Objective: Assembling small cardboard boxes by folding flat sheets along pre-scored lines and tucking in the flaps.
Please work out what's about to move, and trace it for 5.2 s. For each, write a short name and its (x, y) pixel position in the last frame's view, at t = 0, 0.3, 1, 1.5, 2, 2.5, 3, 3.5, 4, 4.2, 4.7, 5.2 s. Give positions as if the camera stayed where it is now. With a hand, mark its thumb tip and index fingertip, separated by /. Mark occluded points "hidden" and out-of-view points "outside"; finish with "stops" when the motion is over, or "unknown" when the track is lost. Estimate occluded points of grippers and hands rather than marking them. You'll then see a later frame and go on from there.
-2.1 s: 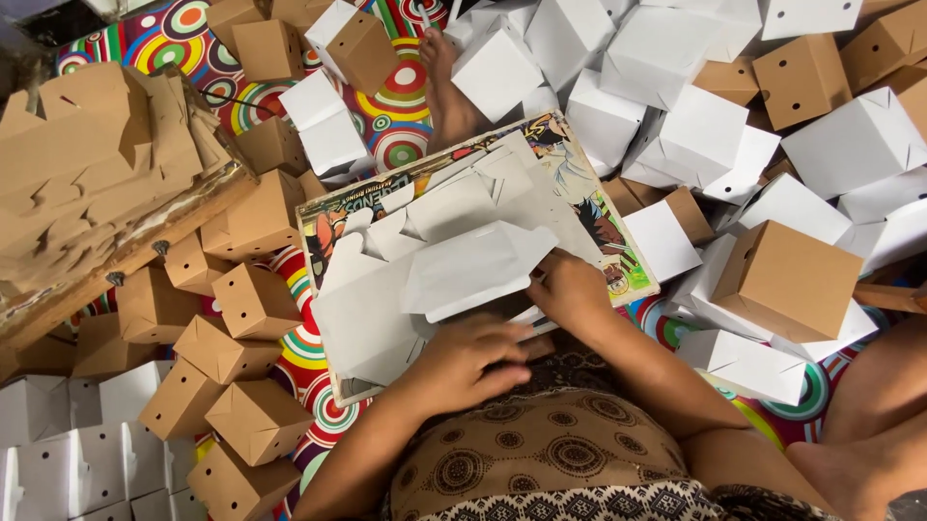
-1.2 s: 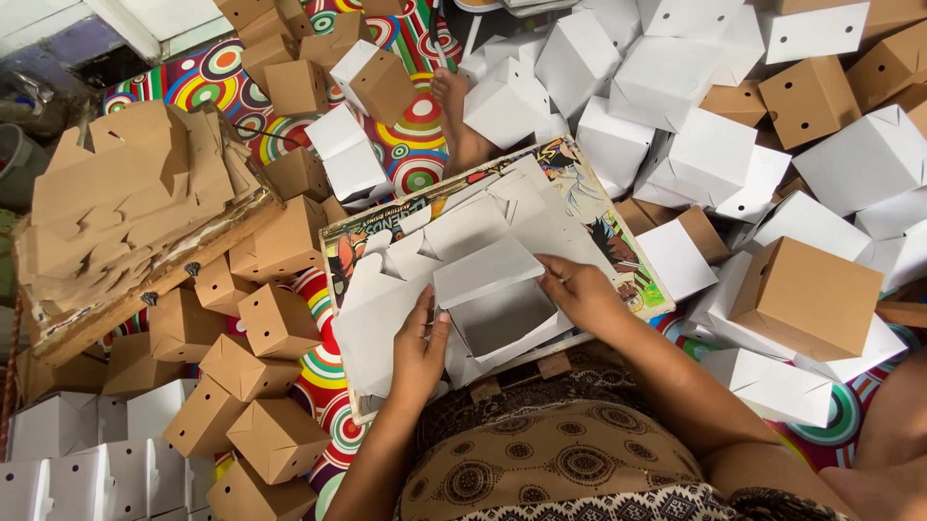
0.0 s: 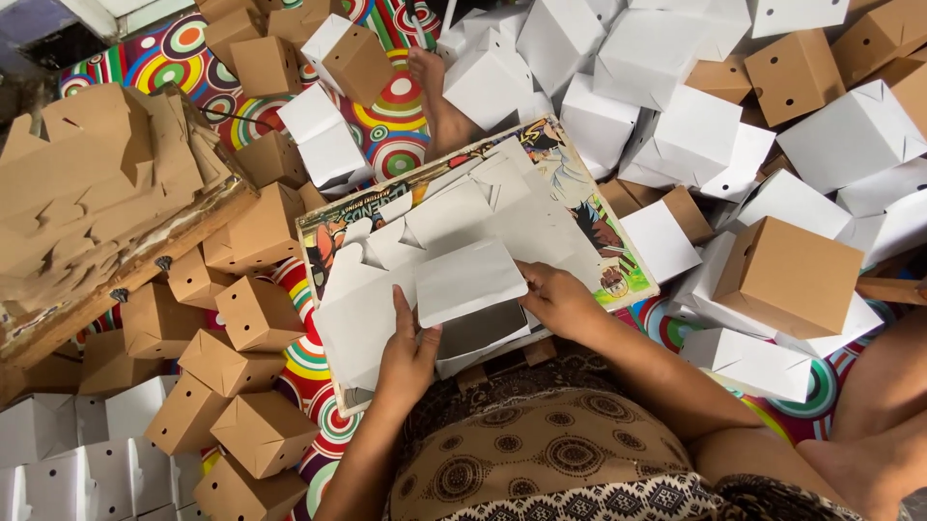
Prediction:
white cardboard box: (472, 300) (476, 306) (482, 302) (476, 298) (473, 297) (471, 290) (472, 294) (471, 291) (497, 272) (537, 109) (533, 100) (533, 100)
white cardboard box folded from a flat sheet: hidden hidden hidden hidden hidden hidden hidden hidden (406, 317) (406, 317) (452, 292) (457, 291)
left hand: (432, 320)/(396, 287) (433, 331)/(421, 307) (454, 366)/(409, 300) (462, 351)/(446, 300) (456, 342)/(450, 306) (452, 336)/(454, 306) (447, 339)/(455, 312) (443, 333)/(420, 298) (447, 339)/(439, 305) (451, 345)/(444, 312) (485, 379)/(481, 336) (471, 356)/(478, 341)
right hand: (515, 285)/(510, 263) (519, 283)/(518, 261) (523, 322)/(533, 254) (522, 317)/(516, 263) (520, 319)/(511, 268) (514, 321)/(499, 281) (514, 325)/(500, 290) (514, 307)/(519, 268) (544, 255)/(538, 237) (634, 129)/(616, 121) (550, 356)/(525, 305) (563, 332)/(542, 310)

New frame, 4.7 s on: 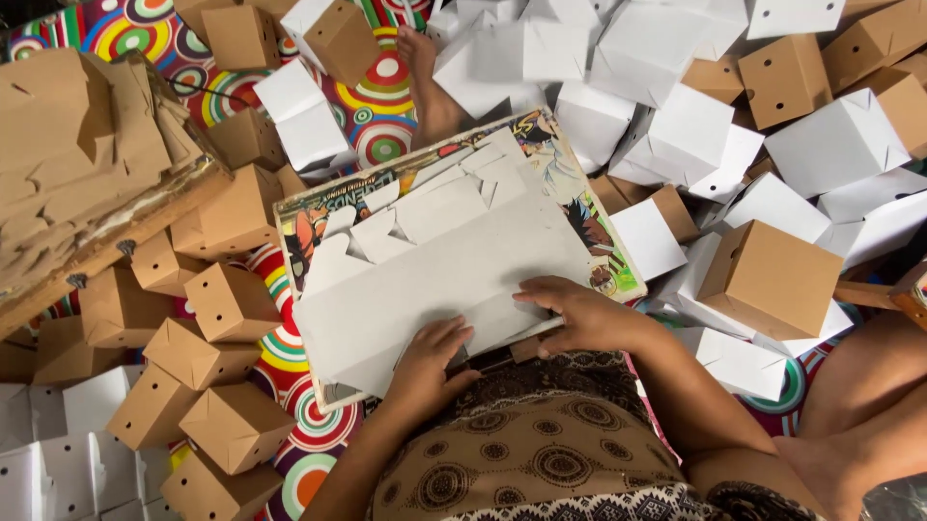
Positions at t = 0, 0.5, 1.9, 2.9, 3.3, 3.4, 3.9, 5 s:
white cardboard box folded from a flat sheet: (442, 282) (446, 281) (445, 280) (459, 268) (459, 265) (454, 268) (415, 273) (423, 274)
left hand: (474, 371)/(470, 328) (460, 349)/(467, 333) (475, 352)/(487, 313) (466, 298)/(481, 301) (474, 303)/(482, 292) (445, 278)/(449, 276) (415, 275)/(392, 262) (470, 324)/(458, 286)
right hand: (541, 351)/(517, 298) (554, 326)/(533, 303) (560, 267)/(560, 264) (511, 291)/(514, 300) (502, 294)/(496, 288) (496, 292)/(494, 277) (500, 312)/(486, 292) (485, 285)/(473, 280)

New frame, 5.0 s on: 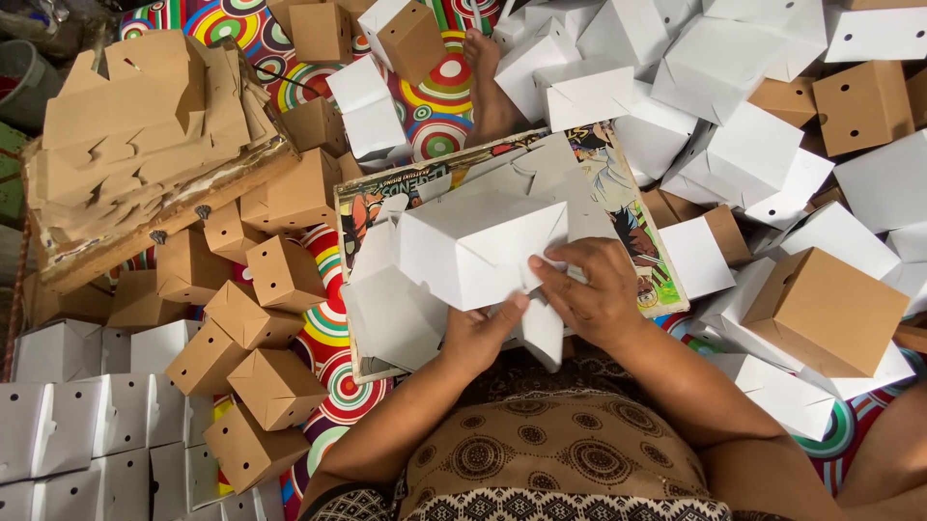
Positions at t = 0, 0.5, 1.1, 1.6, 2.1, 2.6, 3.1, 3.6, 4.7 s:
white cardboard box folded from a flat sheet: (482, 253) (527, 258) (523, 240) (523, 232) (527, 233) (527, 225) (556, 220) (541, 213) (529, 218)
brown cardboard box: (826, 311) (826, 311) (826, 311) (908, 335) (907, 290) (893, 344) stops
left hand: (521, 307)/(512, 270) (523, 335)/(533, 296) (469, 324)/(490, 291) (480, 315)/(496, 290) (494, 307)/(499, 288) (524, 313)/(526, 300) (488, 279)/(483, 256) (490, 309)/(478, 267) (517, 324)/(509, 302)
right hand: (542, 270)/(533, 263) (560, 189)/(557, 190) (689, 242)/(675, 232) outside (832, 266)/(835, 258) (616, 356)/(604, 346) (911, 294)/(916, 254) (583, 382)/(556, 340) (621, 360)/(618, 359)

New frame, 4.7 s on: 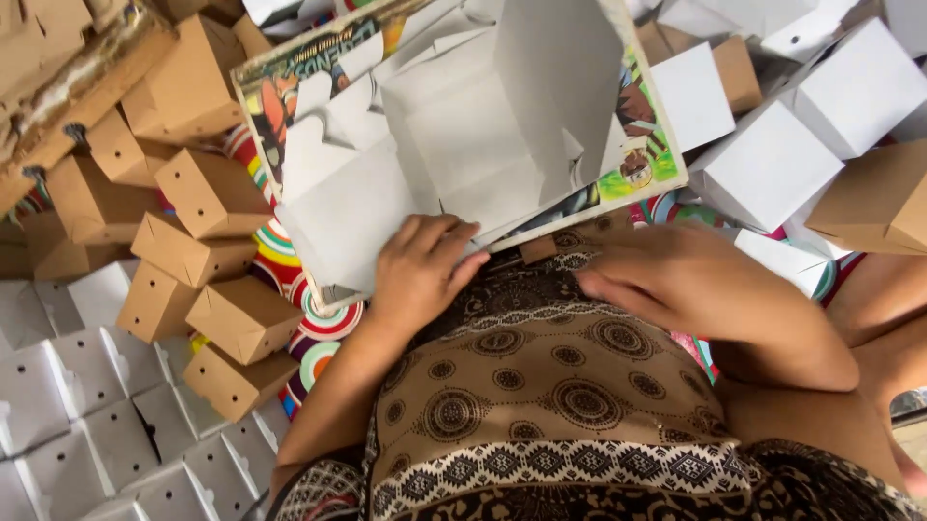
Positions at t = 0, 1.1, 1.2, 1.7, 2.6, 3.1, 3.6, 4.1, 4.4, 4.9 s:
white cardboard box folded from a flat sheet: (485, 123) (483, 125) (484, 131) (484, 127) (506, 153) (482, 172) (434, 123) (441, 121) (442, 123) (435, 141)
left hand: (482, 254)/(472, 230) (492, 258)/(500, 198) (492, 256)/(499, 202) (496, 269)/(496, 192) (442, 175)/(454, 176) (489, 190)/(495, 193) (418, 125)/(421, 118) (441, 143)/(429, 156) (451, 140)/(438, 155) (489, 155)/(462, 156)
right hand: (600, 290)/(596, 288) (565, 199)/(539, 188) (562, 194)/(540, 187) (554, 182)/(547, 181) (573, 116)/(582, 110) (521, 169)/(500, 184) (509, 212)/(532, 152) (496, 174)/(488, 170) (500, 172)/(491, 166) (485, 183)/(519, 116)

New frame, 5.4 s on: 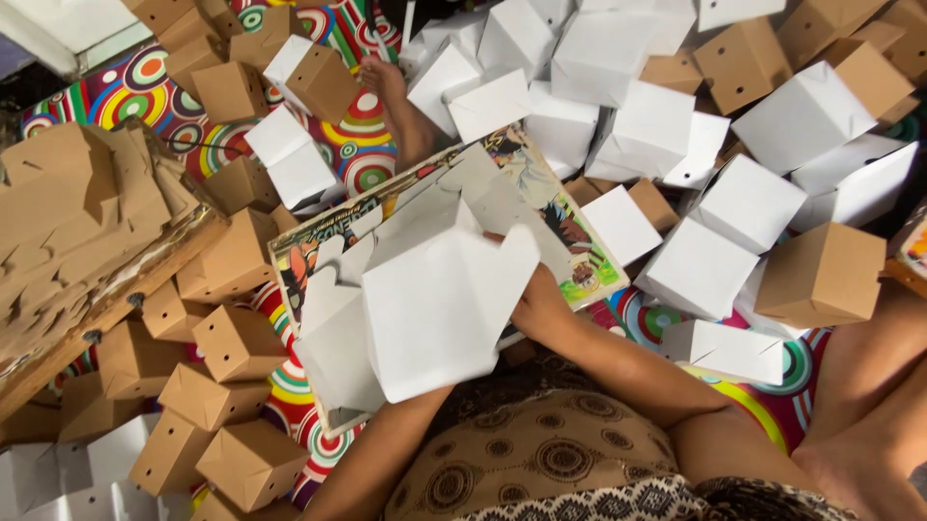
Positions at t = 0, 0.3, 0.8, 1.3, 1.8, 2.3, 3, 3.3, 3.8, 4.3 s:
white cardboard box folded from a flat sheet: (442, 304) (453, 282) (461, 277) (453, 281) (451, 286) (450, 283) (439, 296) stops
left hand: (500, 302)/(472, 258) (491, 373)/(485, 356) (390, 304)/(333, 268) (415, 304)/(400, 278) (408, 311)/(397, 290) (408, 310)/(397, 290) (395, 312)/(388, 295) (406, 315)/(401, 302) (410, 309)/(407, 306) (402, 314)/(404, 311)
right hand: (487, 283)/(486, 250) (501, 277)/(514, 270) (514, 252)/(515, 215) (487, 273)/(488, 243) (490, 277)/(488, 253) (495, 274)/(486, 258) (492, 273)/(486, 264) (490, 274)/(484, 268) (472, 291)/(487, 264) (488, 275)/(487, 251)

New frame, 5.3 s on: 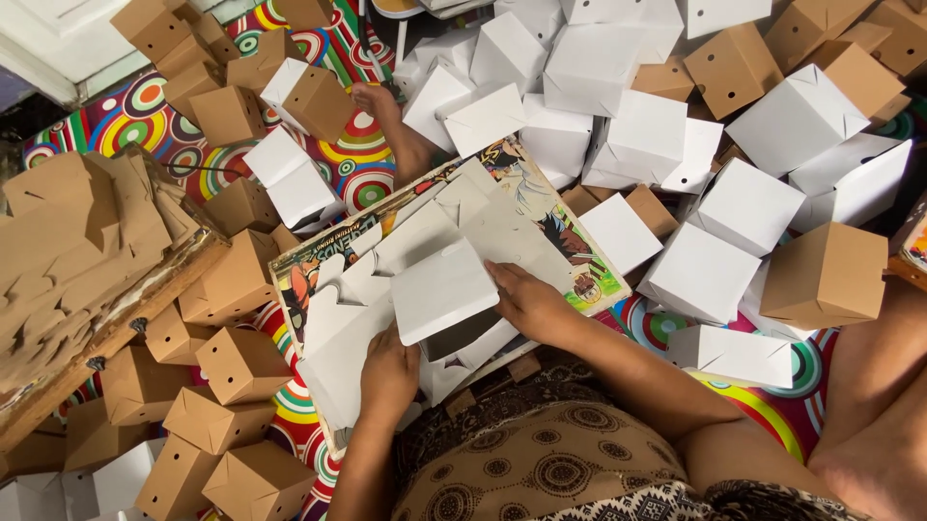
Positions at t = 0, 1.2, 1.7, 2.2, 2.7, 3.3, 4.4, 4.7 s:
white cardboard box folded from a flat sheet: (449, 301) (433, 294) (482, 151) (446, 83) (446, 83) (446, 83) hidden hidden
flat white box sheet with round holes: hidden (360, 351) (360, 351) (429, 303) (428, 305) (434, 305) (444, 320) (431, 330)
left hand: (415, 340)/(401, 315) (424, 347)/(425, 317) (418, 356)/(398, 316) (472, 375)/(471, 342) (461, 362)/(469, 344) (412, 344)/(421, 330) (428, 375)/(409, 332) (477, 389)/(478, 339)
right hand: (494, 300)/(485, 260) (484, 304)/(475, 279) (557, 170)/(544, 152) (529, 348)/(508, 324) (532, 326)/(516, 316) (524, 313)/(510, 298) (545, 281)/(542, 280) (538, 282)/(539, 280)

